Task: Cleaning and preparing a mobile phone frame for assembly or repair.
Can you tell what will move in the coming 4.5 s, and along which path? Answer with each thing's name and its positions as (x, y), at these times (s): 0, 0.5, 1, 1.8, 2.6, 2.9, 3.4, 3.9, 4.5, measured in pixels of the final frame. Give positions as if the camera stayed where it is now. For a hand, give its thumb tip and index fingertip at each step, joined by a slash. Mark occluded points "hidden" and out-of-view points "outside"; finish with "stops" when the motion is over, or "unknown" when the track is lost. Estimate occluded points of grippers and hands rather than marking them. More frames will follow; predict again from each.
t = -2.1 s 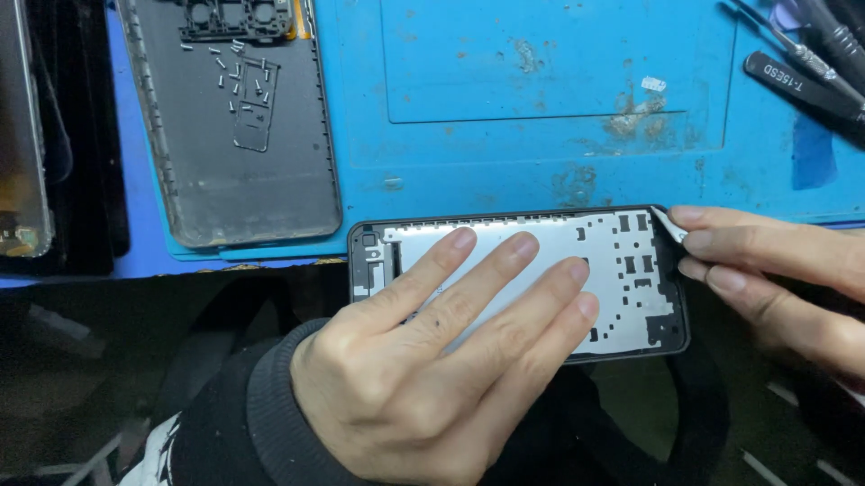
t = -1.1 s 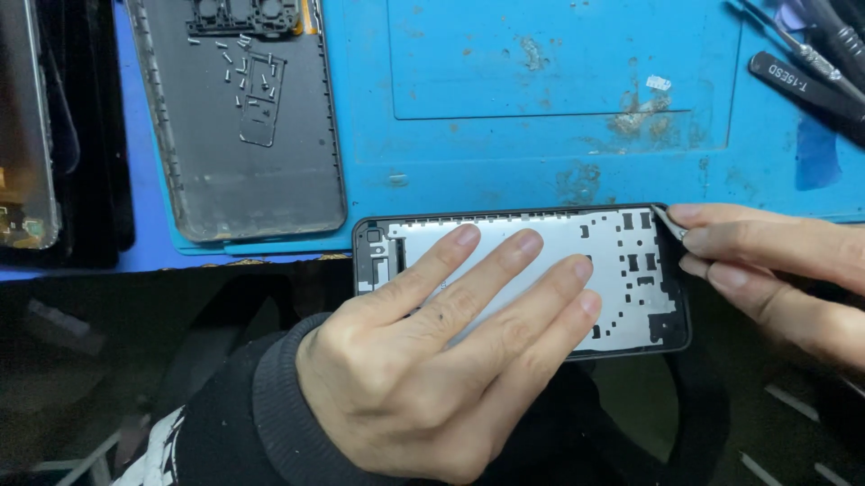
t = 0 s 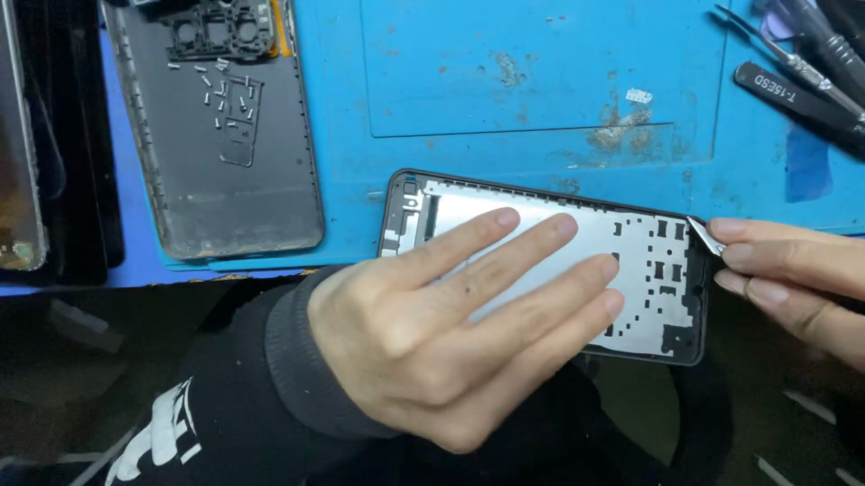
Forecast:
black phone frame with silver plate: (543, 267) (551, 260) (563, 258) (552, 261) (540, 261) (532, 264) (516, 260) (503, 260) (500, 259)
metal scalpel: (714, 244) (696, 241) (727, 251) (721, 242) (659, 220) (624, 212) (658, 214) (574, 195) (534, 181)
left hand: (550, 350)/(608, 286) (548, 308)/(583, 251) (545, 309)/(593, 253) (528, 308)/(580, 255) (524, 323)/(574, 257) (521, 329)/(568, 258) (497, 354)/(526, 283) (490, 356)/(498, 289) (493, 373)/(502, 285)
right hand: (773, 280)/(734, 260) (761, 293)/(720, 261) (791, 290)/(745, 272) (772, 301)/(767, 286) (720, 288)/(696, 267) (710, 274)/(660, 246) (705, 247)/(709, 248) (644, 265)/(609, 232) (642, 249)/(562, 215)

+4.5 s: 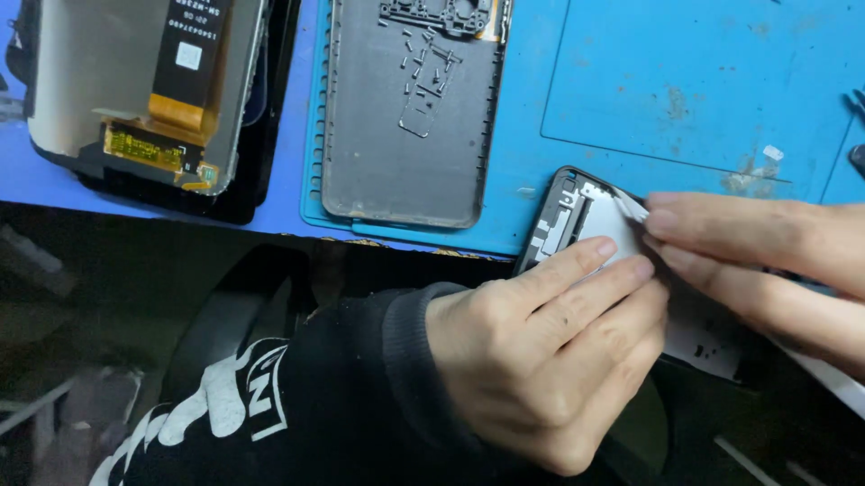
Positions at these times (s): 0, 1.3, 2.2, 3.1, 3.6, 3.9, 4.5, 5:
black phone frame with silver plate: (643, 275) (625, 272) (696, 360) (658, 355) (663, 348) stops
metal scalpel: (638, 213) (722, 315) (701, 259) (704, 227) stops
left hand: (615, 377)/(641, 298) (582, 372)/(606, 295) (664, 414)/(727, 405) (604, 393)/(649, 379) (612, 406)/(660, 369) (606, 405)/(653, 369) (606, 404)/(650, 368) (612, 401)/(658, 371)
right hand: (726, 294)/(666, 249) (660, 252)/(619, 225) (730, 339)/(734, 308) (773, 287)/(741, 250) (724, 276)/(732, 272) (743, 301)/(727, 259) (723, 266)/(750, 292) (729, 271)/(757, 287)

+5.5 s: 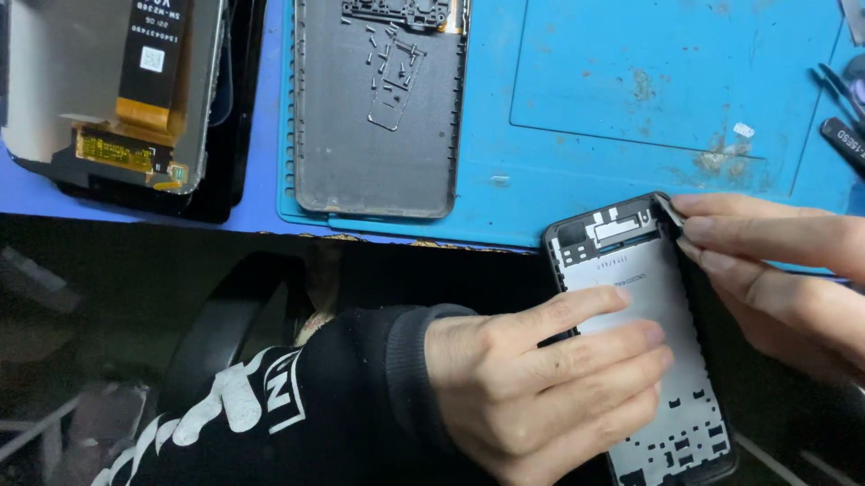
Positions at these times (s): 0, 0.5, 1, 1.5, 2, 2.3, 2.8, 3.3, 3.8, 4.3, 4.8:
black phone frame with silver plate: (639, 346) (635, 343) (636, 340) (634, 338) (638, 334) (635, 334) (634, 334) (634, 336) (637, 335) (632, 343) (584, 341)
metal scalpel: (674, 217) (671, 216) (772, 307) (781, 303) (789, 279) (786, 247) (687, 206) (691, 208) (695, 218) (665, 218) (664, 233)
left hand: (594, 403)/(636, 371) (586, 404)/(631, 373) (590, 407)/(633, 365) (597, 401)/(631, 368) (611, 407)/(637, 361) (603, 406)/(643, 368) (607, 401)/(645, 361) (603, 400)/(641, 369) (602, 404)/(644, 371) (586, 393)/(620, 368) (546, 393)/(598, 350)
right hand: (701, 255)/(709, 263) (699, 273)/(707, 267) (692, 234)/(720, 236) (708, 235)/(698, 264) (698, 214)/(696, 252) (706, 206)/(706, 224) (718, 212)/(704, 221) (723, 218)/(708, 219) (718, 231)/(711, 237) (712, 277)/(709, 257) (699, 310)/(695, 267)

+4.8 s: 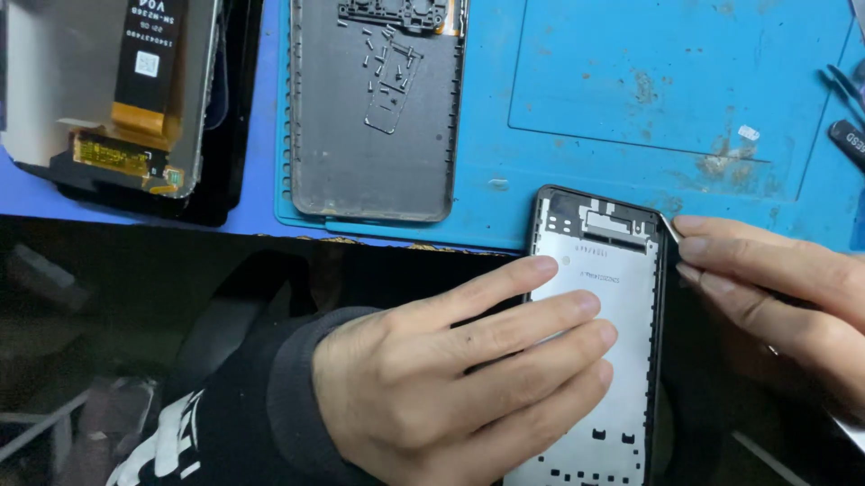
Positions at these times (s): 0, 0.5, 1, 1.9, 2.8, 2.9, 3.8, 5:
metal scalpel: (674, 235) (629, 223) (627, 222) (577, 212) (581, 208) (718, 291) (776, 272) (802, 285)
left hand: (543, 403)/(597, 361) (540, 409)/(581, 350) (529, 408)/(563, 356) (517, 436)/(558, 362) (521, 432)/(557, 360) (522, 418)/(561, 352) (525, 411)/(561, 351) (536, 405)/(569, 351)
right hand: (709, 316)/(706, 272) (677, 285)/(667, 261) (657, 267)/(666, 259) (667, 277)/(608, 231) (607, 244)/(627, 240) (598, 233)/(639, 222) (665, 222)/(716, 205) (691, 224)/(719, 220)

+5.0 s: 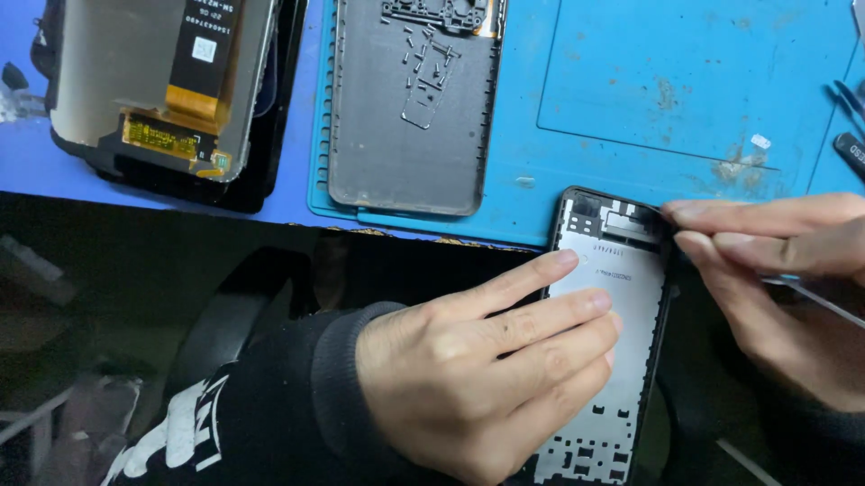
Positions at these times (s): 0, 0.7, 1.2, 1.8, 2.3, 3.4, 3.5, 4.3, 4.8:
black phone frame with silver plate: (601, 346) (593, 353) (588, 352) (587, 352) (585, 351) (602, 366) (619, 383) (864, 340) (858, 257)
metal scalpel: (800, 290) (770, 347) (745, 331) (761, 365) (764, 401) (862, 271) outside outside outside
left hand: (557, 398)/(590, 345) (551, 401)/(577, 348) (554, 408)/(586, 351) (555, 403)/(584, 350) (557, 393)/(585, 348) (571, 388)/(605, 361) (589, 395)/(631, 371) (774, 378)/outside outside
right hand: (697, 232)/(723, 228) (658, 313)/(630, 272) (633, 241)/(643, 234) (672, 292)/(625, 263) (662, 335)/(603, 300) unknown

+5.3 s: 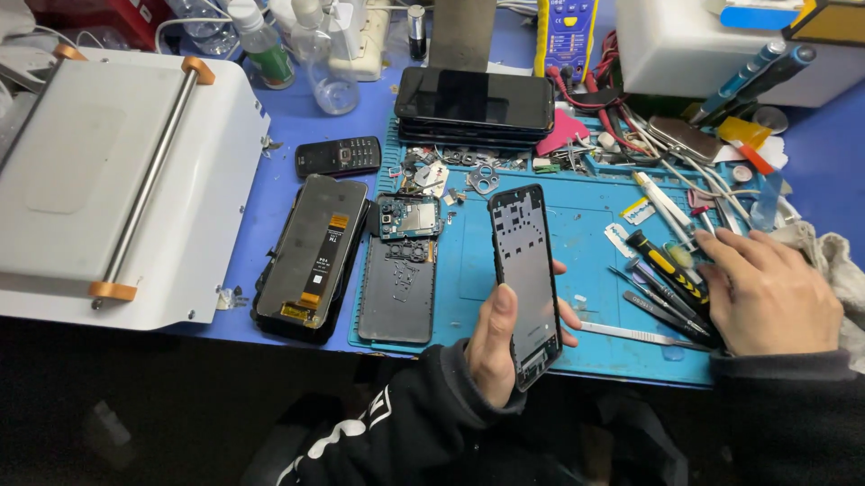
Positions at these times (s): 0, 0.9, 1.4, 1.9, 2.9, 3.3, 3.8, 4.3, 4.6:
black phone frame with silver plate: (524, 286) (530, 280) (499, 262) (483, 273) (483, 278) (493, 281) (506, 283) (513, 287) (523, 286)
small white and yellow-green brush: (680, 255) (693, 243) (678, 255) (650, 272) (567, 322) (578, 341) (613, 298) (601, 276) (600, 266)
left hand: (495, 288)/(555, 270) (501, 284)/(561, 265) (476, 287)/(527, 250) (446, 293)/(511, 260) (446, 300)/(524, 273) (450, 293)/(528, 272) (460, 277)/(536, 257) (465, 285)/(533, 258) (479, 290)/(556, 279)
right hand: (710, 269)/(703, 238) (703, 254)/(717, 249) (706, 273)/(702, 254) unknown

